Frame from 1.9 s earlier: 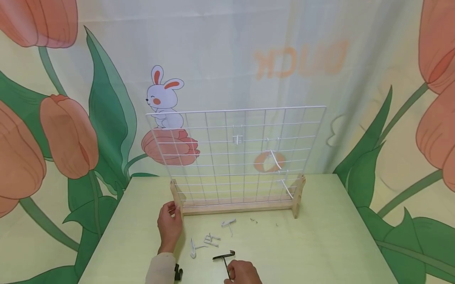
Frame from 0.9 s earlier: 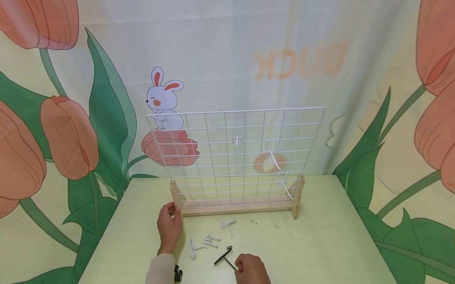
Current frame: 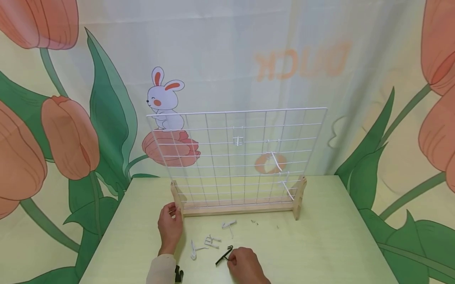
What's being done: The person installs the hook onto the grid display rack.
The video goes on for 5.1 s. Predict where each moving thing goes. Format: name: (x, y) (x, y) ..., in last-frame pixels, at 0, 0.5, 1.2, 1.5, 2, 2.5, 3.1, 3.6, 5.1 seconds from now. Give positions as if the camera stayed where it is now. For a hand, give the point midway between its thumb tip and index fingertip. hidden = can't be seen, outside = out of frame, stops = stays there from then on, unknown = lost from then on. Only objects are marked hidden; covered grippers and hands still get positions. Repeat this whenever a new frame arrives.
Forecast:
black wire hook: (225, 256) (225, 256) (224, 259) (224, 257) (224, 252) (225, 236) (226, 217) (226, 203) (222, 174)
right hand: (229, 253) (229, 254) (228, 252) (229, 250) (229, 245) (230, 231) (231, 213) (231, 201) (224, 175)

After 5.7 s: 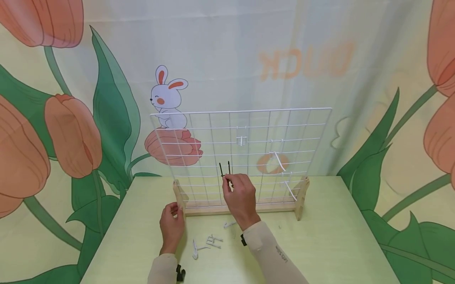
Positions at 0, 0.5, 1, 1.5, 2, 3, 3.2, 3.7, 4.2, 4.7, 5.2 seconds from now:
right hand: (225, 174) (224, 179) (226, 182) (229, 190) (233, 198) (233, 220) stops

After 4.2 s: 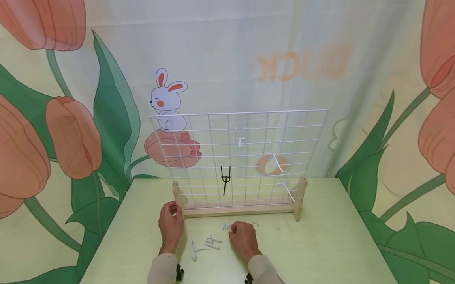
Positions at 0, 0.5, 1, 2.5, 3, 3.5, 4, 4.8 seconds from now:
white wire hook: (228, 227) (228, 227) (229, 229) (238, 212) (243, 203) (249, 196) (253, 190) (255, 191)
right hand: (230, 223) (231, 223) (233, 223) (240, 207) (244, 199) (250, 193) (253, 187) (253, 190)

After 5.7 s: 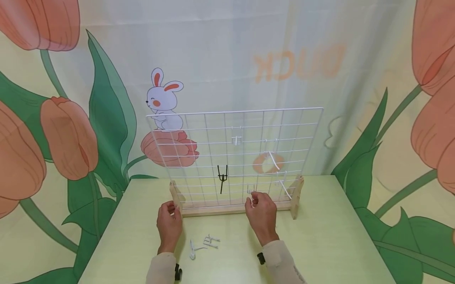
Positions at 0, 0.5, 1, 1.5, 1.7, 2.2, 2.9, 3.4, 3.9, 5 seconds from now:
white wire hook: (211, 241) (211, 241) (211, 241) (211, 241) (211, 241) (211, 241) (208, 240) (208, 240) (209, 240) (204, 229)
right hand: (248, 192) (243, 200) (232, 209) (220, 218) (215, 222) (210, 227) (209, 228) (210, 229) (212, 230) (209, 223)

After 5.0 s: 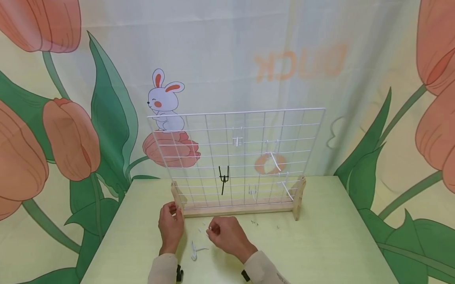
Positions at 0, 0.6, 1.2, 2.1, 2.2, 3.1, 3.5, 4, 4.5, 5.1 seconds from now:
white wire hook: (205, 230) (199, 219) (200, 196) (207, 168) stops
right hand: (210, 224) (205, 217) (206, 196) (210, 169) (209, 167) (205, 165) (203, 168) (202, 169) (203, 175) (210, 196)

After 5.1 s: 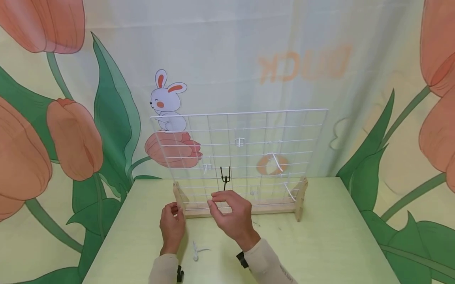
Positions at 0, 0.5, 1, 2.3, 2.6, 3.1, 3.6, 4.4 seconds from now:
white wire hook: (197, 251) (197, 251) (197, 251) (196, 252) (195, 251) (196, 253) (197, 253) (200, 239)
right hand: (212, 197) (207, 211) (205, 228) (201, 245) (201, 244) (202, 243) (203, 244) (204, 229)

